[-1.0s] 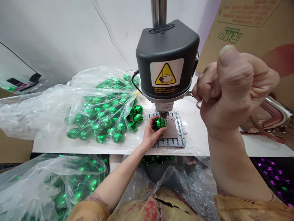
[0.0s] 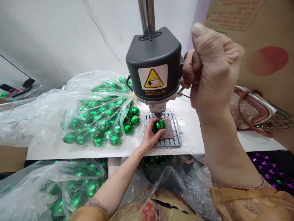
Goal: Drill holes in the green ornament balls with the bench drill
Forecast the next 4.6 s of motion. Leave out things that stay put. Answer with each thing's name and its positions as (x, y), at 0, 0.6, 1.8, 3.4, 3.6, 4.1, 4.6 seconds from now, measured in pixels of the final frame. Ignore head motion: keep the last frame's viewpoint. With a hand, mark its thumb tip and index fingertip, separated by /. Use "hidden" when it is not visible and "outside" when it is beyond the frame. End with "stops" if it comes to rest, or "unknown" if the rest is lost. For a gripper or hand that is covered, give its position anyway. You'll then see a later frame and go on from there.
bench drill feed lever: (183, 87) (182, 98) (181, 86) (183, 83) (183, 83) (182, 83) (180, 94)
green ornament ball: hidden hidden hidden (152, 120) (156, 122) (160, 125) (160, 125)
left hand: (165, 129)/(161, 119) (166, 130)/(160, 120) (165, 129)/(158, 119) (154, 122)/(150, 114) (160, 126)/(155, 115) (163, 131)/(159, 119) (164, 131)/(159, 120)
right hand: (194, 28)/(204, 67) (192, 98)/(202, 119) (188, 35)/(198, 68) (189, 21)/(197, 53) (189, 21)/(196, 54) (188, 21)/(195, 52) (194, 53)/(202, 90)

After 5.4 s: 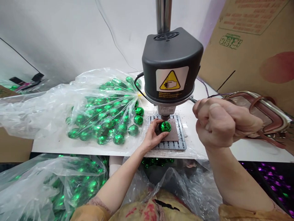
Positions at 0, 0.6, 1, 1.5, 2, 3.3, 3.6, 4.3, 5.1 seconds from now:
bench drill feed lever: (194, 101) (194, 103) (196, 100) (197, 90) (198, 89) (198, 90) (199, 90) (194, 100) (193, 103)
green ornament ball: (165, 127) (165, 127) (166, 127) (167, 164) hidden hidden hidden hidden hidden
green ornament ball: (139, 120) (139, 120) (139, 120) (139, 120) (139, 120) (163, 127) (164, 128) stops
left hand: (169, 133)/(164, 122) (169, 133)/(164, 122) (169, 132)/(163, 122) (169, 173)/(169, 159) (151, 155)/(157, 155) (167, 131)/(161, 121) (167, 132)/(164, 121) stops
right hand: (207, 106)/(218, 127) (197, 120)/(213, 134) (208, 95)/(218, 121) (212, 31)/(222, 64) (213, 35)/(220, 68) (215, 30)/(225, 64) (216, 27)/(225, 64) (211, 93)/(217, 119) (199, 120)/(217, 135)

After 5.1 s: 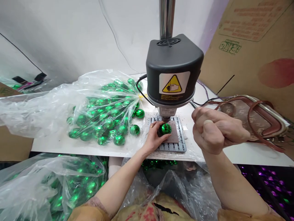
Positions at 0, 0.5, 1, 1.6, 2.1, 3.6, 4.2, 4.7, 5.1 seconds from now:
bench drill feed lever: (194, 106) (195, 100) (195, 99) (197, 101) (198, 99) (195, 103) (194, 105) (197, 101) (196, 101)
green ornament ball: (166, 128) (164, 129) (153, 170) hidden hidden hidden hidden hidden hidden
green ornament ball: (135, 130) (135, 130) (135, 130) (152, 126) (161, 129) (165, 129) (166, 128) (162, 132) (157, 168)
left hand: (170, 134)/(166, 123) (169, 133)/(163, 123) (155, 150)/(154, 147) (151, 123)/(152, 117) (163, 128)/(162, 123) (170, 134)/(164, 124) (170, 134)/(164, 124) (168, 133)/(161, 125) (157, 179)/(161, 171)
right hand: (199, 122)/(216, 136) (217, 81)/(222, 111) (220, 64)/(221, 96) (223, 63)/(221, 98) (220, 64)/(221, 97) (208, 114)/(220, 129) (198, 123)/(212, 138) (215, 71)/(219, 102) (223, 64)/(223, 98)

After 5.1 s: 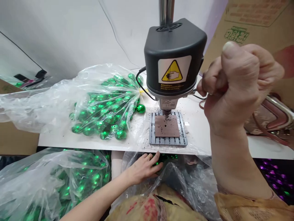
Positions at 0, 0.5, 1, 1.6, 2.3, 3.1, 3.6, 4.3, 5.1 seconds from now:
bench drill feed lever: (198, 90) (197, 88) (199, 90) (200, 88) (197, 92) (195, 98) (198, 89) (196, 91) (200, 89)
green ornament ball: (141, 109) (140, 106) (162, 118) (168, 122) (167, 121) (167, 122) (160, 144) (155, 160) hidden
left hand: (158, 171)/(162, 163) (143, 111)/(146, 106) (163, 121)/(160, 113) (170, 128)/(166, 118) (171, 129)/(166, 117) (171, 130)/(166, 117) (167, 150)/(161, 139) (157, 157)/(164, 158) (144, 112)/(141, 104)
right hand: (229, 46)/(227, 85) (228, 49)/(225, 85) (228, 48)/(224, 86) (229, 47)/(227, 86) (213, 98)/(224, 119) (198, 118)/(213, 132) (224, 48)/(223, 89) (227, 49)/(222, 86) (228, 48)/(224, 90)

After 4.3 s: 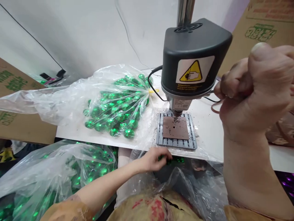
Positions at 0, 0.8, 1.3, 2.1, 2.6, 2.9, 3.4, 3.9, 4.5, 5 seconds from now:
bench drill feed lever: (215, 91) (219, 90) (221, 90) (221, 90) (216, 94) (214, 95) (213, 97) (221, 90) stops
green ornament ball: hidden (149, 109) (167, 118) (175, 124) (175, 124) (175, 124) (175, 124) (174, 125) hidden hidden
green ornament ball: hidden hidden (147, 121) (147, 121) (147, 121) (147, 121) (147, 121) (147, 121) (147, 121) (166, 125)
left hand: (164, 158)/(171, 159) (153, 111)/(150, 104) (167, 119)/(164, 112) (178, 130)/(174, 119) (179, 130)/(174, 119) (179, 130)/(174, 119) (179, 130)/(173, 119) (178, 130)/(172, 121) (153, 134)/(158, 129) (167, 133)/(165, 120)
right hand: (256, 48)/(245, 87) (258, 47)/(247, 91) (256, 50)/(251, 90) (258, 51)/(250, 91) (230, 99)/(240, 121) (223, 108)/(240, 127) (216, 115)/(231, 131) (249, 54)/(249, 95) (256, 50)/(249, 90) (258, 49)/(247, 91)

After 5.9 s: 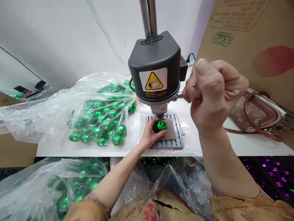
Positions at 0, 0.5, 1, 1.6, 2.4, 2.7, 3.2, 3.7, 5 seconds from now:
green ornament ball: (132, 108) (132, 108) (132, 108) (132, 108) (132, 108) (130, 110) (139, 112) (154, 120) (161, 126)
left hand: (166, 130)/(161, 121) (167, 131)/(161, 121) (167, 131)/(162, 121) (167, 130)/(161, 121) (145, 155)/(148, 156) (135, 116)/(138, 110) (141, 110)/(141, 106) (156, 123)/(153, 115) (167, 131)/(162, 121)
right hand: (197, 64)/(204, 96) (196, 92)/(208, 116) (187, 114)/(204, 128) (188, 100)/(202, 122) (196, 59)/(200, 91) (198, 57)/(202, 91) (196, 58)/(199, 92) (197, 57)/(203, 91) (197, 72)/(204, 102)

